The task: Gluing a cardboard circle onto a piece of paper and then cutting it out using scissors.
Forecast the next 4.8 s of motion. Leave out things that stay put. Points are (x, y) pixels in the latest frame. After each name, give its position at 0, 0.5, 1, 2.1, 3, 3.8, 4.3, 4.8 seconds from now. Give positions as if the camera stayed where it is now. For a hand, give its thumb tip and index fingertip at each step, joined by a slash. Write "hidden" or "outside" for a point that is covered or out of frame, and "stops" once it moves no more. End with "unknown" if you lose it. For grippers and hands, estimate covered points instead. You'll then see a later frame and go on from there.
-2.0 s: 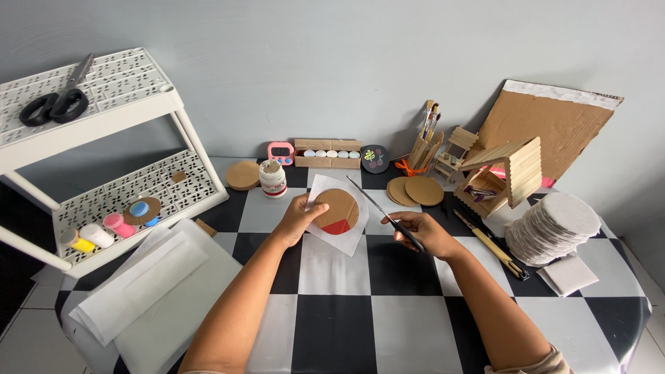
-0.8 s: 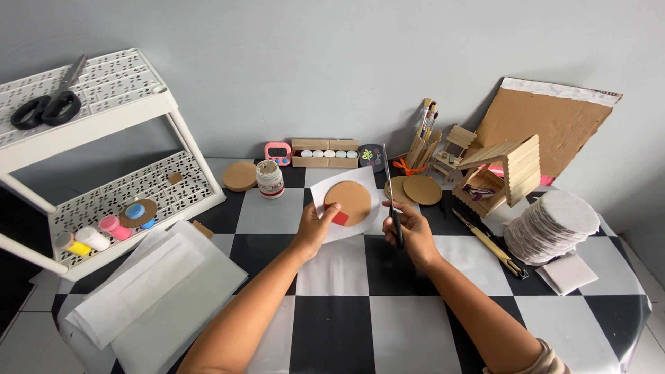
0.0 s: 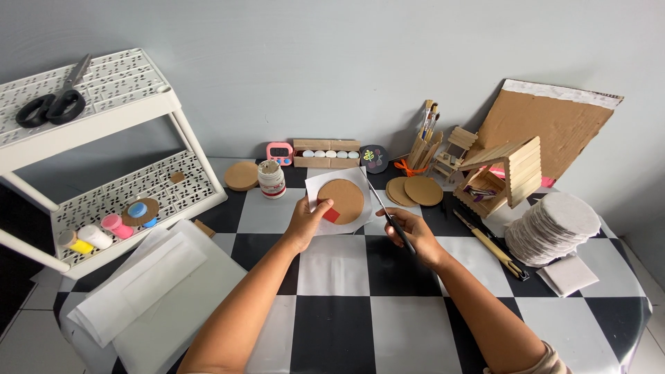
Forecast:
cardboard circle with red patch glued on white paper: (340, 202) (342, 202) (342, 202) (331, 209) (334, 218) (367, 228) (365, 217) (336, 199)
left hand: (333, 201)/(330, 202) (333, 202)/(331, 203) (334, 202)/(332, 203) (327, 203)/(327, 204) (329, 212)/(326, 213) (357, 225)/(363, 220) (366, 217)/(362, 222) (334, 201)/(325, 205)
right hand: (384, 228)/(379, 214) (384, 228)/(379, 215) (385, 228)/(380, 215) (389, 237)/(382, 222) (393, 238)/(384, 220) (379, 229)/(390, 204) (378, 227)/(388, 206) (390, 226)/(380, 215)

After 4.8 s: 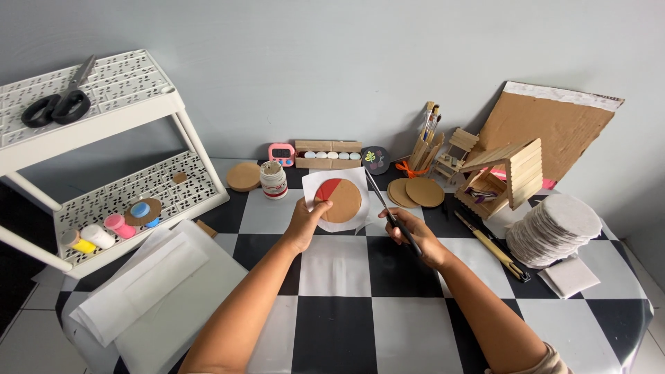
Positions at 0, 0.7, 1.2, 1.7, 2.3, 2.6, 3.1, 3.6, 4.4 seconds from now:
cardboard circle with red patch glued on white paper: (338, 201) (343, 207) (338, 207) (334, 209) (337, 214) (335, 215) (336, 218) (360, 231) (356, 212)
left hand: (335, 202)/(327, 206) (338, 209)/(329, 210) (333, 209)/(322, 212) (327, 211)/(315, 214) (330, 215)/(316, 218) (329, 215)/(315, 217) (332, 217)/(317, 219) (358, 234)/(361, 216) (355, 210)/(357, 209)
right hand: (391, 227)/(381, 216) (386, 229)/(380, 218) (388, 233)/(381, 221) (392, 237)/(383, 221) (390, 238)/(382, 221) (391, 240)/(384, 221) (393, 239)/(386, 220) (379, 232)/(388, 209) (386, 224)/(392, 206)

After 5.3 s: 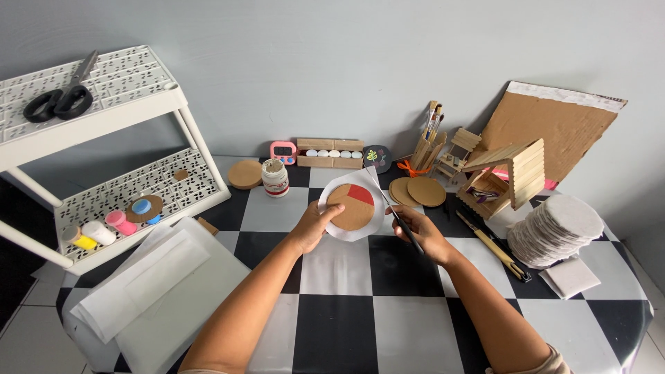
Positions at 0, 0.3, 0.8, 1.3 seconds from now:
left hand: (349, 204)/(348, 203) (350, 204)/(349, 202) (340, 204)/(340, 203) (332, 207)/(333, 207)

